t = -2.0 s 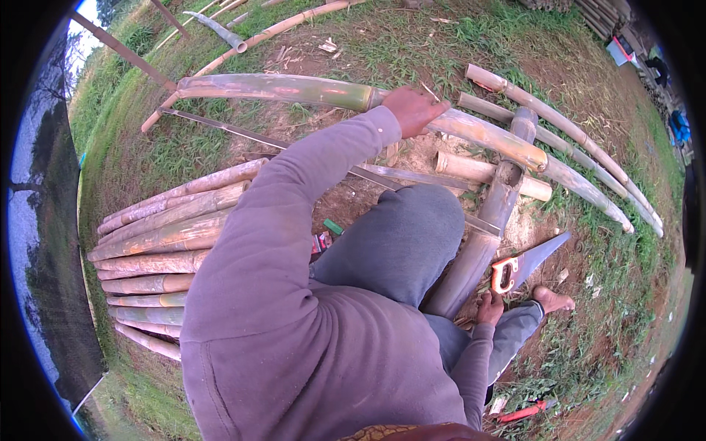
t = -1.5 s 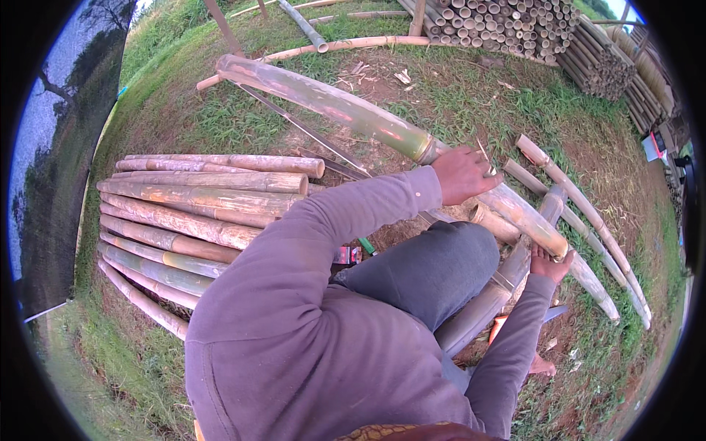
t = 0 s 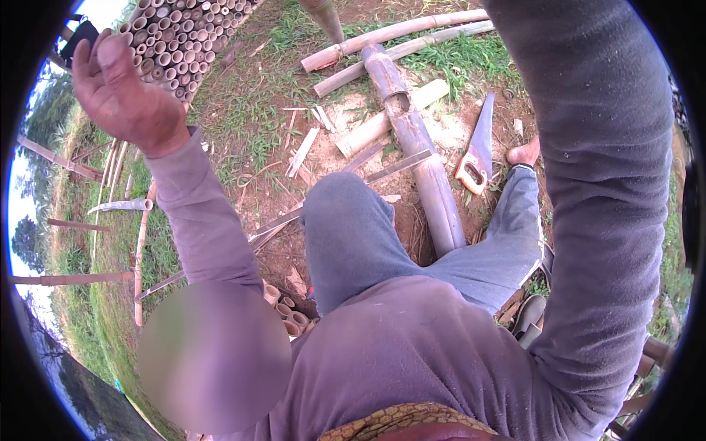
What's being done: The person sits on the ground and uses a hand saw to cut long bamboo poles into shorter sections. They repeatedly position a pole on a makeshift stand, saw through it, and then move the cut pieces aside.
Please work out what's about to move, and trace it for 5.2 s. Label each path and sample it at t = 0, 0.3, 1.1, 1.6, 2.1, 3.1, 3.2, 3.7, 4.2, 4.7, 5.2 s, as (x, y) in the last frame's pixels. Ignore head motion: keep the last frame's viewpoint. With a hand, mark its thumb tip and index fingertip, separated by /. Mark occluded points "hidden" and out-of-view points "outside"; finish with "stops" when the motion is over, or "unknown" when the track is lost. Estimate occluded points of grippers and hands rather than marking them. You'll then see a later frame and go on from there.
thick bamboo pole with orange and green patches: hidden (45, 105) (297, 164) (234, 191) (229, 172) stops
long thin bamboo strip: (289, 217) (289, 217) (289, 217) (289, 217) (230, 213) (219, 197) (209, 201) (178, 204) (178, 202) (169, 199) (197, 156)

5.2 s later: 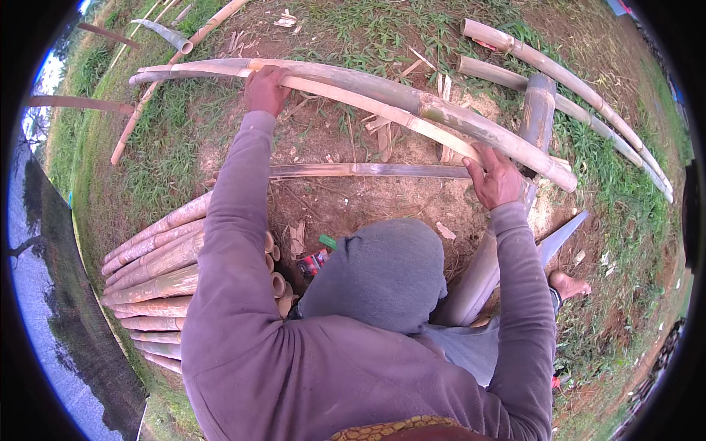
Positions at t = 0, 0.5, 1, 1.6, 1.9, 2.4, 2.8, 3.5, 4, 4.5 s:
thick bamboo pole with orange and green patches: (320, 74) (320, 74) (320, 74) (320, 74) (320, 74) (320, 74) (377, 93) (383, 91) stops
hand saw with orange handle: (549, 245) (549, 245) (549, 245) (549, 245) (549, 245) (549, 245) (543, 252) (544, 224) (496, 199) (492, 188)
long thin bamboo strip: (303, 85) (278, 88) (270, 94) (284, 90) (323, 86) (371, 87) (372, 88) (370, 86) (366, 86) (363, 86)
left hand: (291, 85)/(291, 73) (274, 87)/(271, 78) (266, 92)/(263, 84) (277, 92)/(274, 82) (336, 107)/(327, 74) (378, 104)/(388, 86) (375, 98)/(385, 81) (380, 96)/(388, 81) stops
right hand: (468, 161)/(477, 145) (447, 164)/(455, 146) (434, 163)/(443, 147) (448, 161)/(456, 143) (458, 136)/(466, 121) (475, 141)/(489, 126) (505, 275)/(514, 271) (508, 260)/(515, 259) (470, 239)/(474, 237) (467, 230)/(470, 229)

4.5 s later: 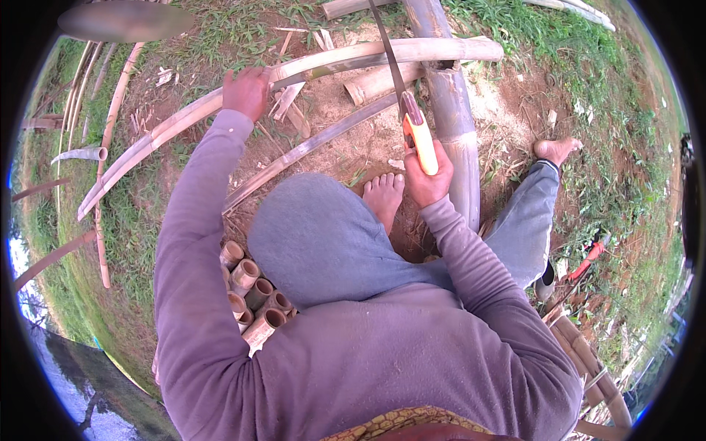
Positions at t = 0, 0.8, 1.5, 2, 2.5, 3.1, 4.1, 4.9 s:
thick bamboo pole with orange and green patches: (270, 80) (233, 94) (278, 77) (299, 60) (294, 62) (290, 62) (288, 65) (293, 60)
hand saw with orange handle: (404, 97) (403, 80) (486, 84) (504, 75) (514, 129) (512, 142) (513, 151) (509, 103)
long thin bamboo strip: (237, 92) (241, 170) (303, 171) stops
left hand: (266, 85)/(267, 71) (281, 144)/(269, 117) (337, 76)/(341, 53) (352, 62)/(353, 44) (352, 61)/(352, 44) (351, 62)/(352, 44) (349, 62)/(350, 47) (356, 59)/(357, 43)
right hand: (410, 149)/(412, 146) (406, 129)/(409, 122) (486, 134)/(489, 127) (514, 109)/(520, 98) (529, 173)/(534, 157) (524, 184)/(532, 166) (528, 203)/(533, 186) (528, 144)/(530, 132)

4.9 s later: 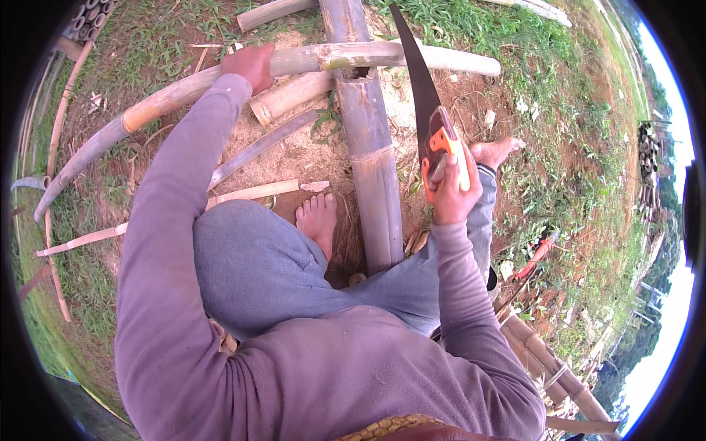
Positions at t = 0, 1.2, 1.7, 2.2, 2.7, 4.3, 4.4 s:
hand saw with orange handle: (430, 110) (421, 60) (426, 96) (430, 136) (431, 152) (423, 95) (424, 144)
left hand: (264, 75)/(266, 56) (266, 75)/(269, 57) (264, 76)/(267, 57) (262, 77)/(265, 56) (261, 79)/(263, 58) (283, 81)/(283, 52) (280, 83)/(281, 52)
right hand: (451, 156)/(455, 141) (443, 105)/(446, 94) (446, 137)/(451, 123) (448, 179)/(455, 163) (447, 192)/(453, 173) (428, 147)/(438, 132) (433, 195)/(446, 178)

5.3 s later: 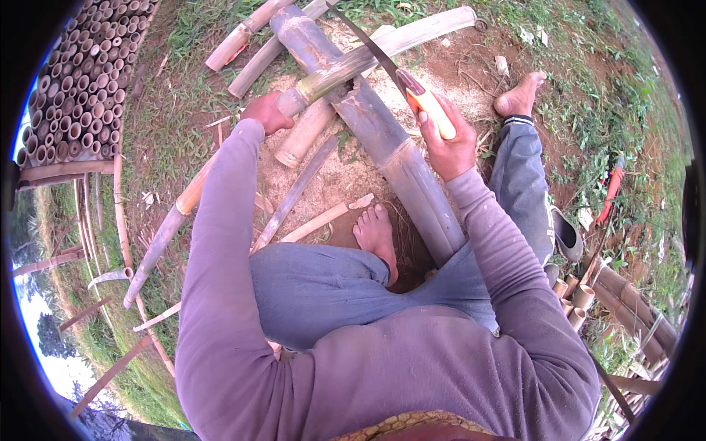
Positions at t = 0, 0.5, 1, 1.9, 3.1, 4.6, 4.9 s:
thick bamboo pole with orange and green patches: (215, 162) (204, 178) (230, 149) (226, 155) (217, 162) stops
hand saw with orange handle: (397, 75) (389, 67) (416, 105) (409, 96) (411, 110) (431, 132) (391, 65)
right hand: (424, 123)/(437, 102) (412, 104)/(420, 85) (445, 153)/(451, 129) (433, 132)/(442, 112) (438, 154)/(447, 131) (452, 173)/(461, 152) (416, 103)/(425, 87)

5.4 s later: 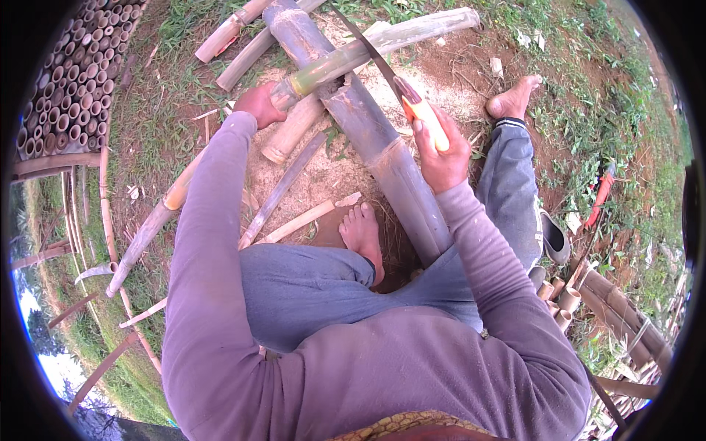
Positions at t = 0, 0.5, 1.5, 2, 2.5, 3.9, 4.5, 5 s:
thick bamboo pole with orange and green patches: (200, 160) (200, 161) (203, 262) (185, 281) (244, 430) hidden hidden hidden
hand saw with orange handle: (397, 85) (398, 100) (413, 119) stops
pinkish bamboo pole: (234, 24) (234, 24) (234, 24) (234, 24) (234, 24) (234, 24) (234, 24) outside
left hand: (282, 111)/(276, 84) (283, 117)/(278, 90) (183, 258)/(191, 254) (166, 298)/(174, 290) (231, 434)/(238, 427) (222, 136)/(211, 135) (225, 78)/(224, 86) (209, 39)/(208, 43)
right hand: (421, 130)/(432, 108) (414, 128)/(424, 112) (430, 149)/(410, 154) (434, 25)/(396, 43) (247, 382)/(235, 334) (409, 217)/(427, 188) (410, 232)/(426, 199) (414, 230)/(429, 198)

